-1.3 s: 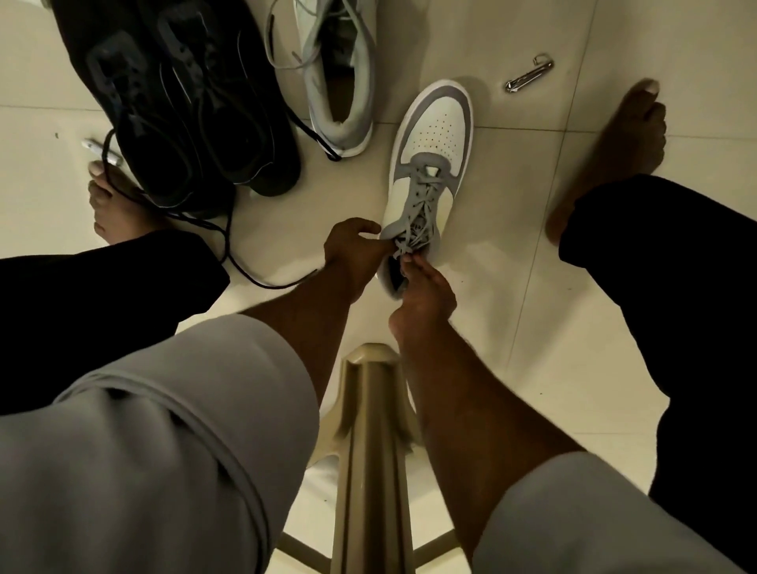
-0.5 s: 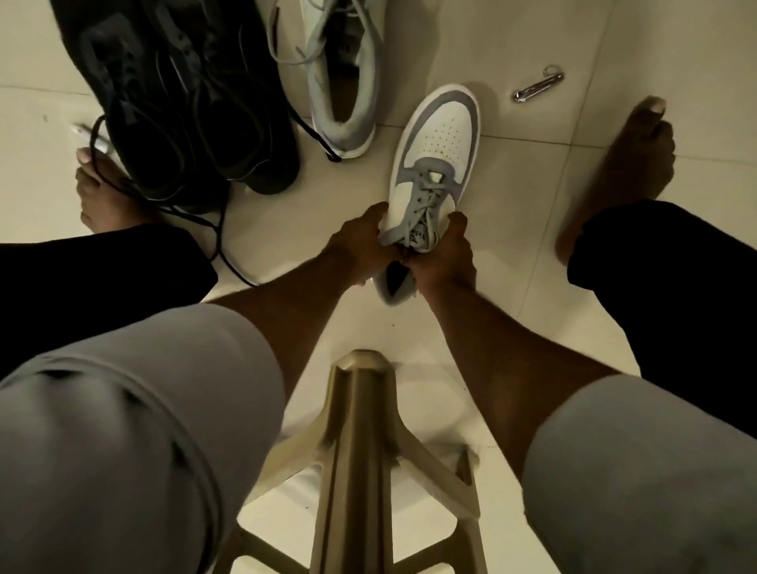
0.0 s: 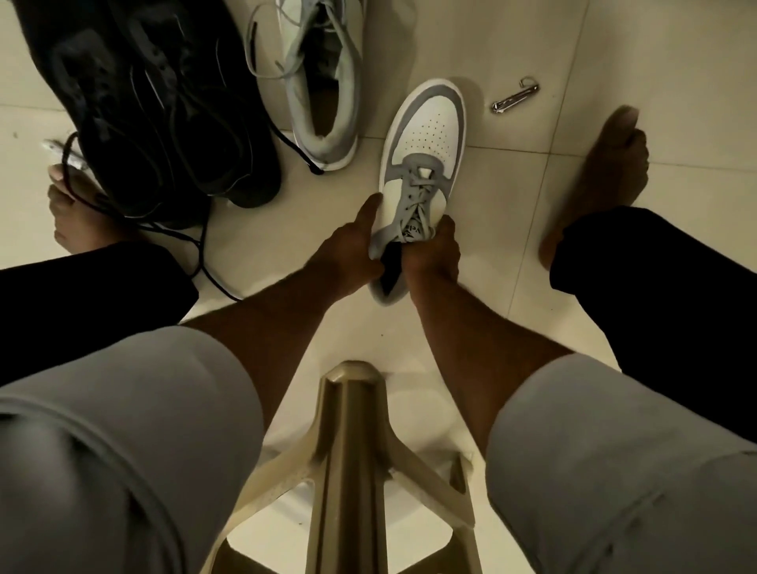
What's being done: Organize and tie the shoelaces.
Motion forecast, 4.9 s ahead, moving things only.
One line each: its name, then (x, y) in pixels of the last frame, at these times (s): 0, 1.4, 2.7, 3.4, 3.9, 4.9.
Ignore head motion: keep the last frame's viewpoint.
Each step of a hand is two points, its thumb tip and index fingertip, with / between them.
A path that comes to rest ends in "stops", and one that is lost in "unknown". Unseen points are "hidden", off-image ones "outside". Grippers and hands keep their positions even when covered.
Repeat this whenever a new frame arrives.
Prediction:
white and grey sneaker: (418, 187) (465, 112) stops
white and grey sneaker: (322, 71) (354, 207) (344, 340) (359, 215) (358, 222) (334, 352)
left hand: (382, 266)/(373, 193) (368, 272)/(370, 246) (3, 313)/(9, 319) (365, 221)/(358, 248) (335, 219)/(327, 234) (249, 370)/(283, 349)
right hand: (403, 229)/(436, 221) (376, 222)/(379, 209) (740, 255)/outside (398, 254)/(392, 252) (424, 261)/(433, 257) (371, 440)/(370, 449)

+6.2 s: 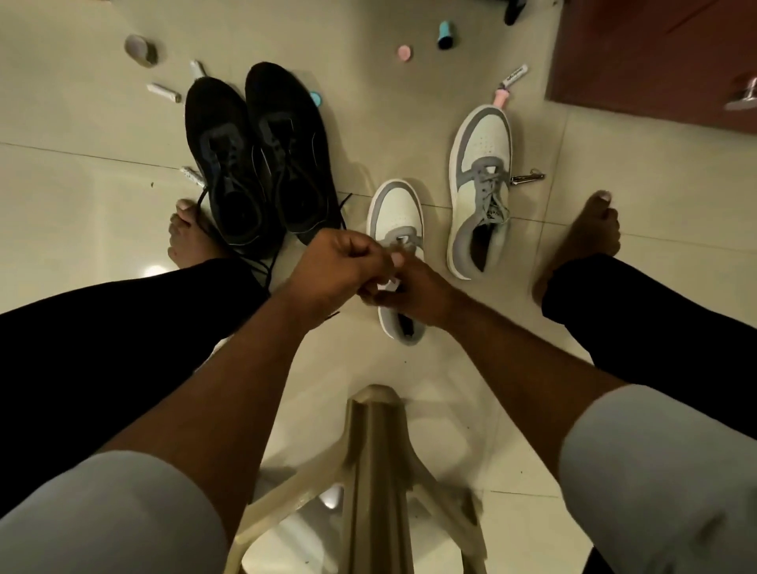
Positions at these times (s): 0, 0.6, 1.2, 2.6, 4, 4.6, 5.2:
white and grey sneaker: (397, 251) (399, 257) (398, 251) (400, 255) (421, 200) (426, 194) (426, 194)
black sneaker: (293, 151) (293, 151) (293, 151) (293, 151) (293, 151) (290, 148) (317, 197)
left hand: (394, 262)/(389, 272) (387, 293)/(383, 291) (411, 309)/(414, 305) (401, 283)/(377, 236) (426, 215)/(415, 199) (293, 193)/(273, 165) (298, 242)/(309, 235)
right hand: (362, 298)/(363, 270) (416, 311)/(414, 317) (421, 322)/(413, 315) (403, 288)/(426, 261) (437, 222)/(443, 206) (342, 203)/(343, 189) (351, 235)/(342, 236)

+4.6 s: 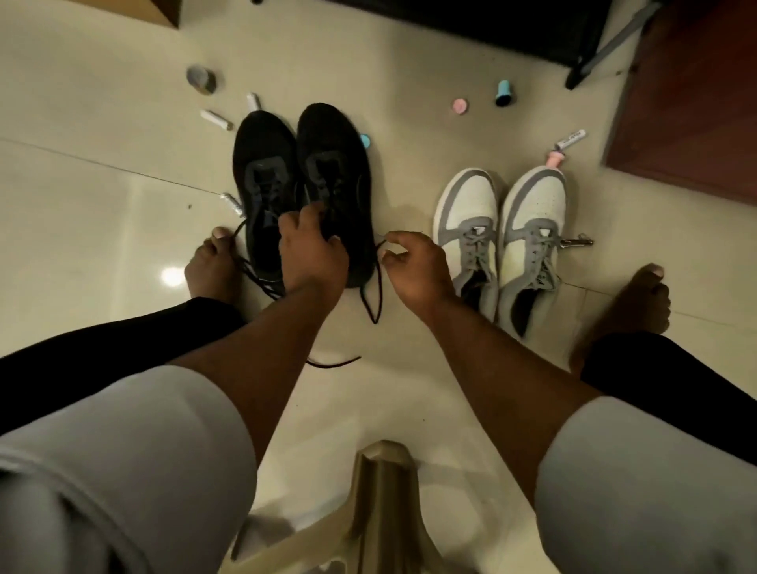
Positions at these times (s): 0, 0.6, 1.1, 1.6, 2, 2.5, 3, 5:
black sneaker: (336, 189) (353, 239) (359, 249) (350, 290) (363, 406) (383, 351) (383, 363) (388, 284)
left hand: (335, 237)/(318, 206) (331, 285)/(343, 279) (356, 270)/(352, 280) (247, 298)/(215, 311) (293, 450)/(262, 488) (455, 515)/(455, 509) (414, 415)/(431, 394) unknown
right hand: (384, 253)/(386, 237) (387, 284)/(377, 283) (392, 272)/(398, 290) (533, 299)/(552, 316) (559, 411)/(578, 442) (417, 403)/(412, 440) (437, 468)/(432, 502) (367, 317)/(368, 332)

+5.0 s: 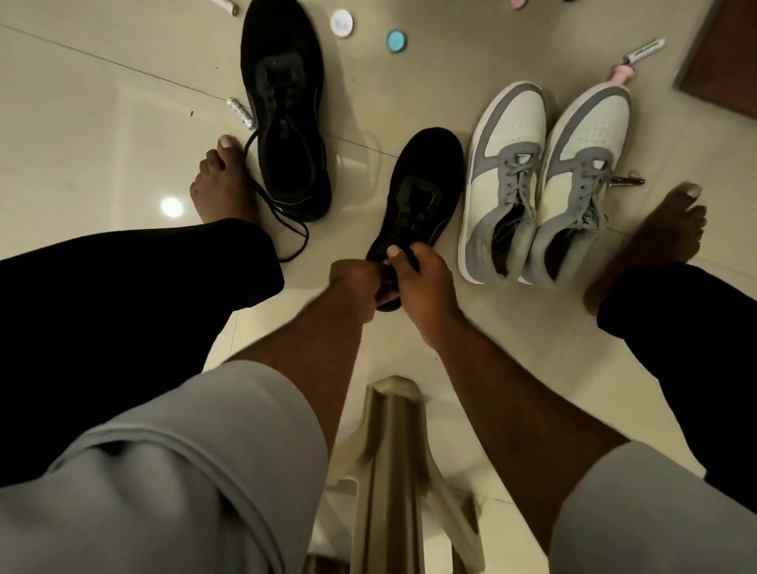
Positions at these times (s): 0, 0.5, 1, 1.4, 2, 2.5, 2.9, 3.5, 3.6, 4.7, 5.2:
right hand: (393, 249)/(392, 265) (388, 286)/(389, 265) (404, 282)/(400, 279) (403, 272)/(423, 250) (419, 278)/(432, 289) (414, 296)/(416, 289) (424, 296)/(426, 286) (407, 283)/(413, 283) (409, 283)/(427, 281) (407, 263)/(442, 240) (412, 262)/(430, 247)

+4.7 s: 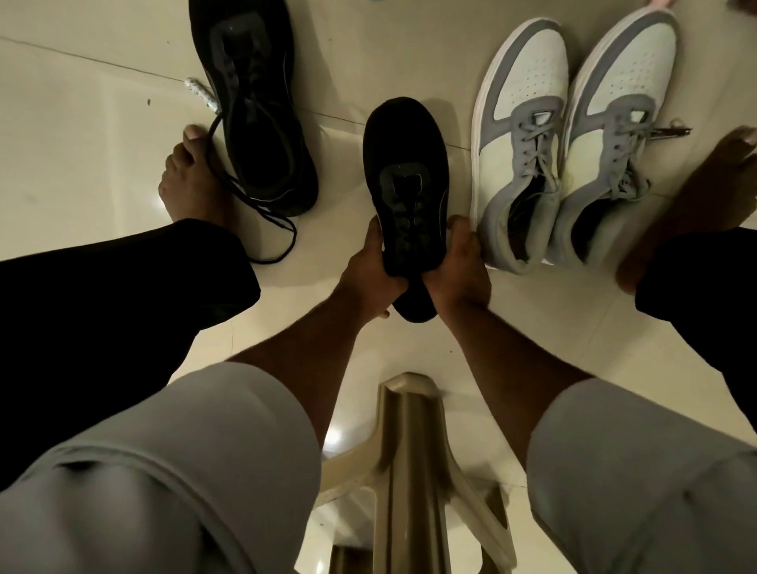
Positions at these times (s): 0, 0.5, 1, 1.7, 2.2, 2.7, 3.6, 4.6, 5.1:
black sneaker: (407, 206) (408, 205) (434, 132) (411, 104) (401, 131) stops
black sneaker: (253, 92) (253, 92) (253, 92) (248, 87) (306, 192) (284, 221) (224, 326) (326, 231) (339, 217)
left hand: (404, 278)/(378, 214) (400, 272)/(380, 209) (401, 200)/(397, 139) (292, 210)/(286, 182) (328, 270)/(289, 228) (263, 241)/(256, 189) (243, 395)/(255, 288) (261, 192)/(273, 206) (338, 283)/(343, 293)
right hand: (411, 254)/(449, 224) (416, 253)/(436, 234) (439, 183)/(451, 150) (396, 213)/(381, 173) (363, 247)/(366, 189) (364, 287)/(320, 298) (286, 470)/(301, 355) (323, 227)/(308, 231) (394, 268)/(389, 274)

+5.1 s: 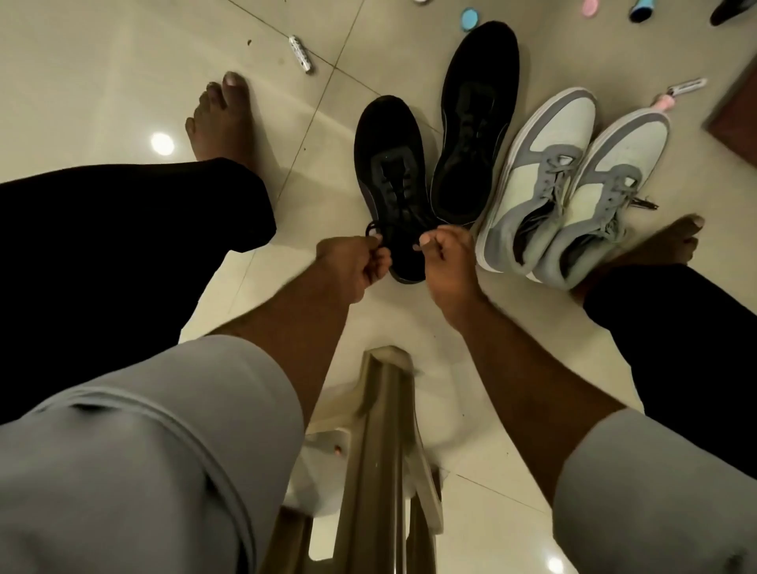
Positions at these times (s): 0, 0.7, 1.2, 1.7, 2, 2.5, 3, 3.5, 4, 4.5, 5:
left hand: (376, 241)/(383, 248) (397, 246)/(403, 250) (395, 250)/(396, 252) (405, 238)/(406, 251) (405, 244)/(398, 239) (408, 239)/(384, 173) (390, 216)/(367, 180) (403, 214)/(373, 179) (406, 215)/(381, 175) (405, 214)/(383, 180) (416, 287)/(411, 267)
right hand: (428, 240)/(420, 245) (406, 246)/(409, 248) (421, 255)/(413, 241) (413, 261)/(405, 247) (435, 252)/(428, 237) (423, 249)/(424, 214) (411, 229)/(409, 232) (416, 246)/(405, 226) (392, 248)/(406, 245) (391, 268)/(404, 246) (466, 238)/(460, 218)

